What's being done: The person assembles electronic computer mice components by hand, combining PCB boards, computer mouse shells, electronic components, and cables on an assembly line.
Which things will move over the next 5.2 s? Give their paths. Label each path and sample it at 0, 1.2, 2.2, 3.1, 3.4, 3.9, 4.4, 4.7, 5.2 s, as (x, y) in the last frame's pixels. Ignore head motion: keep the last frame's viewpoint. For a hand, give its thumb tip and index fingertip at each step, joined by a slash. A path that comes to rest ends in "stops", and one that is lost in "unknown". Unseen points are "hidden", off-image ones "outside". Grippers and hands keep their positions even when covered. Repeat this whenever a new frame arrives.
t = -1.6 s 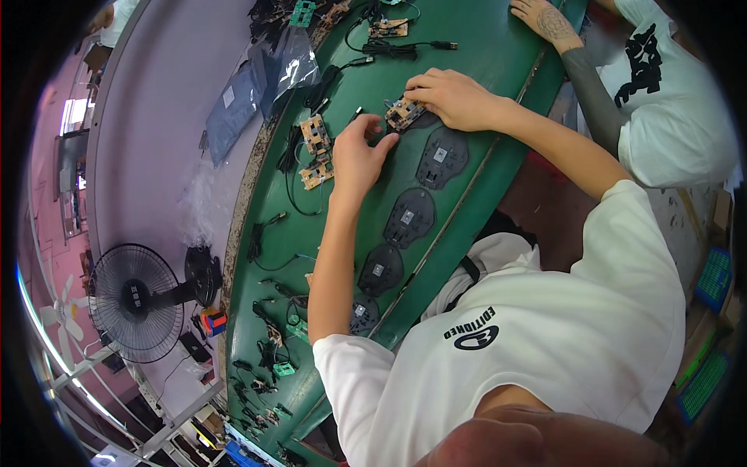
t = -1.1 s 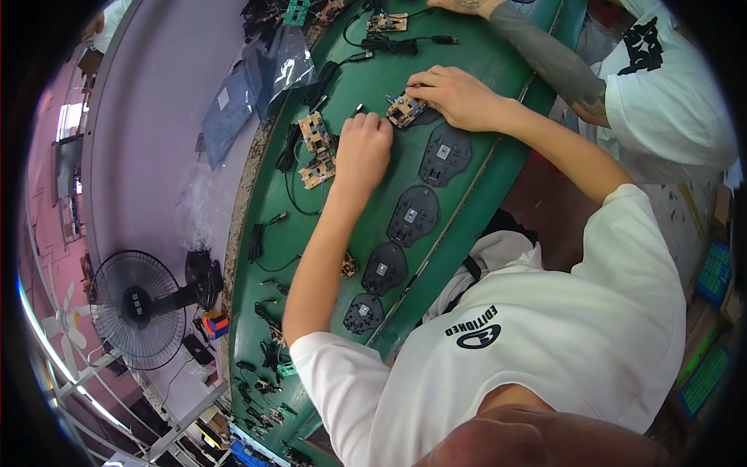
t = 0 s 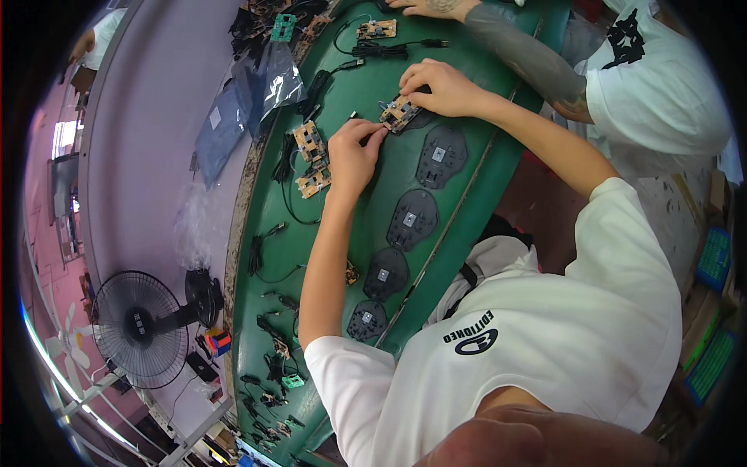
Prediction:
left hand: (383, 129)/(379, 126) (385, 136)/(382, 122) (386, 145)/(385, 140) (349, 205)/(345, 189) (357, 296)/(351, 283) (347, 393)/(340, 389) (431, 430)/(430, 437) (421, 430)/(431, 430) (387, 414)/(391, 419)
right hand: (410, 100)/(406, 95) (418, 99)/(404, 97) (423, 99)/(406, 94) (460, 147)/(441, 135) (395, 130)/(381, 117) (407, 87)/(395, 74) (359, 156)/(343, 149) (345, 219)/(331, 212) (368, 267)/(356, 263)

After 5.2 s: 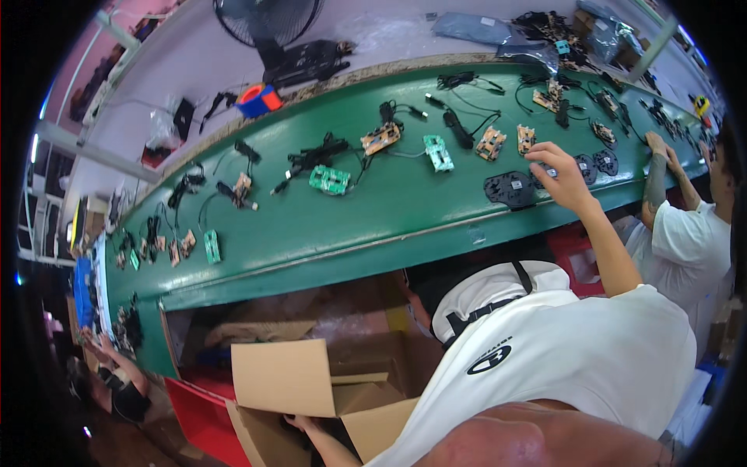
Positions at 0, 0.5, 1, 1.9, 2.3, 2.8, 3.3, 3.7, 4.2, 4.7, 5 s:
stack of black mouse bases: hidden hidden (277, 432) (289, 455) (281, 459) (279, 462) (243, 458) (205, 450) (317, 77) (310, 87) (314, 83)
left hand: (283, 373)/(275, 383) (236, 299)/(223, 306) (281, 425)/(269, 434) (300, 449)/(283, 461) (292, 450)/(277, 465) (264, 413)/(246, 427) (197, 331)/(181, 340) (190, 449)/(181, 453) (320, 59)/(297, 53) (317, 64)/(302, 68) (305, 67)/(280, 78)
right hand: (535, 169)/(531, 158) (523, 175)/(521, 168) (522, 159)/(516, 153) (526, 162)/(519, 156) (528, 166)/(523, 159) (526, 171)/(523, 164) (520, 172)/(516, 165) (524, 167)/(521, 160) (559, 182)/(556, 174) (587, 219)/(587, 212) (599, 248)/(600, 242)

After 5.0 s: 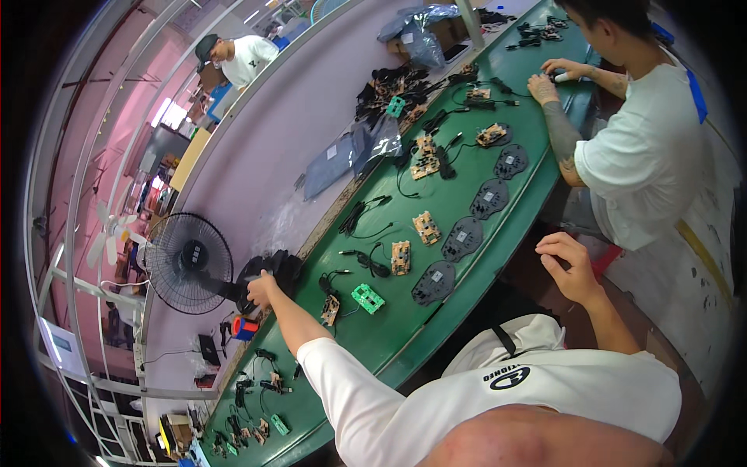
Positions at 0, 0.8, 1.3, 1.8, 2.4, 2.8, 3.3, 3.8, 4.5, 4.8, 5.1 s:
black mouse base: hidden (355, 348) (375, 366) (378, 348) (416, 329) (422, 322) (413, 321) (401, 321) (389, 320) stops
left hand: (261, 271)/(252, 288) (339, 361)/(336, 356) (388, 368)/(360, 369) (374, 363)/(370, 347) (415, 355)/(420, 328) (432, 339)/(426, 324) (423, 340)/(408, 313) (422, 332)/(387, 296) (311, 277)/(299, 265) (292, 268)/(288, 264) (283, 321)/(270, 308)
right hand: (544, 257)/(540, 252) (502, 290)/(496, 286) (478, 302)/(470, 299) (472, 297)/(464, 293) (388, 238)/(379, 234) (314, 228)/(307, 230) (294, 214)/(294, 215) (419, 322)/(416, 315) (419, 315)/(417, 307) (389, 301)/(390, 289) (321, 245)/(314, 244)

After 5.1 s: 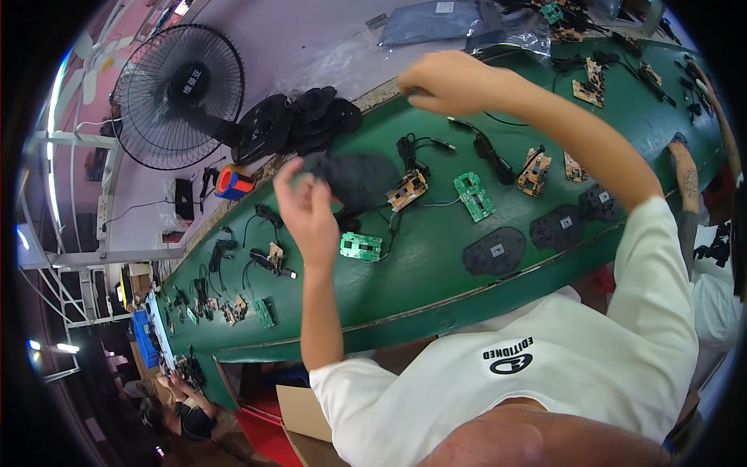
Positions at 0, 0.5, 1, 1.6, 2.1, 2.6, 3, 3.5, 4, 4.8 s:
black mouse base: (354, 181) (410, 278) (430, 255) (431, 255) (418, 262) (421, 250) stops
black mouse base: hidden hidden hidden hidden hidden hidden (344, 140) (352, 125) (368, 284) (372, 284)
left hand: (322, 183)/(306, 158) (418, 302)/(409, 269) (445, 281)/(434, 235) (442, 276)/(431, 229) (431, 271)/(422, 236) (346, 135)/(344, 126) (361, 162)/(345, 149) (370, 140)/(342, 108) (362, 282)/(339, 259) (400, 287)/(352, 260)
right hand: (422, 97)/(410, 92) (385, 74)/(385, 71) (410, 64)/(412, 62) (451, 251)/(450, 241) (445, 256)/(441, 242) (404, 81)/(402, 77) (386, 62)/(382, 61) (394, 62)/(387, 57) (444, 161)/(441, 154) (392, 285)/(390, 279)

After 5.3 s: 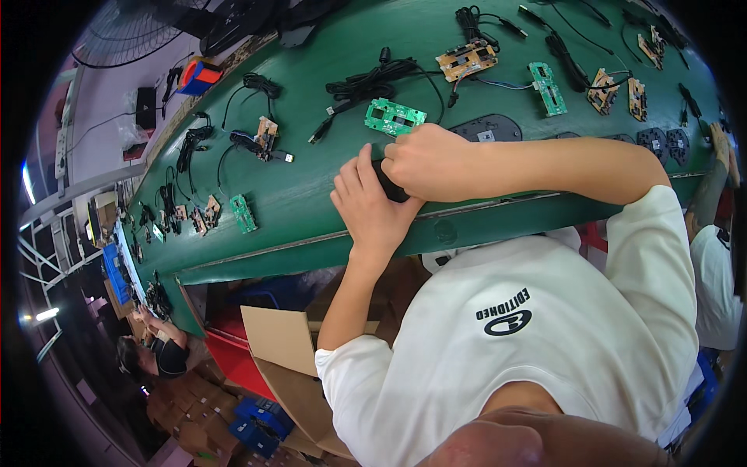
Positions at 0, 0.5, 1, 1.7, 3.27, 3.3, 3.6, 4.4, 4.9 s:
black mouse base: (488, 131) (488, 131) (473, 155) (503, 149) stops
small clear sensor lens: hidden hidden hidden hidden (327, 172) (320, 186) (314, 189) (302, 195) (302, 195)
left hand: (424, 187)/(367, 145) (396, 189)/(337, 150) (381, 120)/(363, 92) (370, 117)/(354, 92) (332, 198)/(271, 193) (333, 195)/(272, 191) (338, 196)/(275, 191) (245, 171)/(221, 166) outside
right hand: (415, 179)/(413, 170) (529, 104)/(525, 81) (499, 181)/(494, 148) (511, 47)/(510, 35) (346, 156)/(346, 147) (334, 180)/(335, 170) (310, 190)/(317, 182) (332, 58)/(340, 46) outside

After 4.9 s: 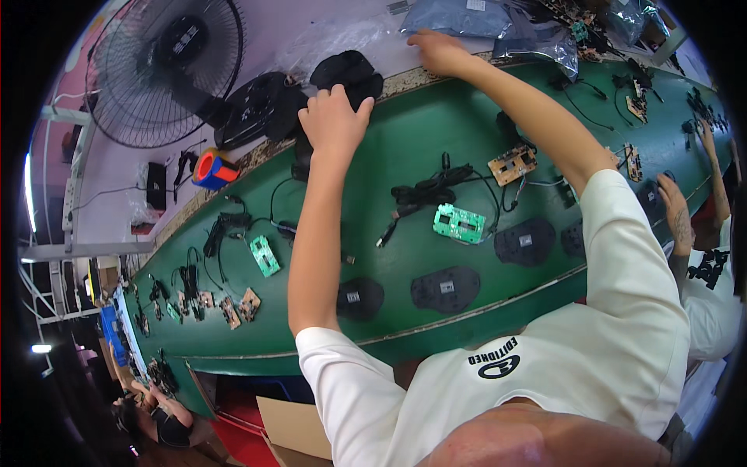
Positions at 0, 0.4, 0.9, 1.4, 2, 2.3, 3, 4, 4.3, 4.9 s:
black mouse base: hidden hidden hidden (289, 306) (305, 311) (298, 313) (290, 319) stops
black mouse base: hidden hidden (357, 161) (402, 167) (376, 137) hidden hidden hidden hidden hidden
black mouse base: hidden hidden hidden (371, 130) (371, 130) (371, 130) (371, 130) (368, 130) (251, 270) (273, 331)
small clear sensor lens: hidden hidden hidden (388, 119) (386, 115) (346, 160) hidden hidden (298, 312) (298, 312)
left hand: (371, 100)/(343, 84) (369, 99)/(350, 83) (342, 184)/(329, 157) (287, 334)/(269, 317) (302, 313)/(283, 301) (305, 310)/(275, 296) (317, 309)/(272, 294) (373, 147)/(348, 128) (248, 276)/(224, 247) (261, 324)/(252, 322)
right hand: (423, 49)/(408, 41) (399, 49)/(397, 46) (395, 42)/(395, 40) (399, 116)/(398, 109) (397, 105)/(401, 112) (353, 158)/(355, 151) (308, 309)/(308, 301) (370, 52)/(363, 48) (395, 47)/(397, 49) (294, 298)/(293, 291)

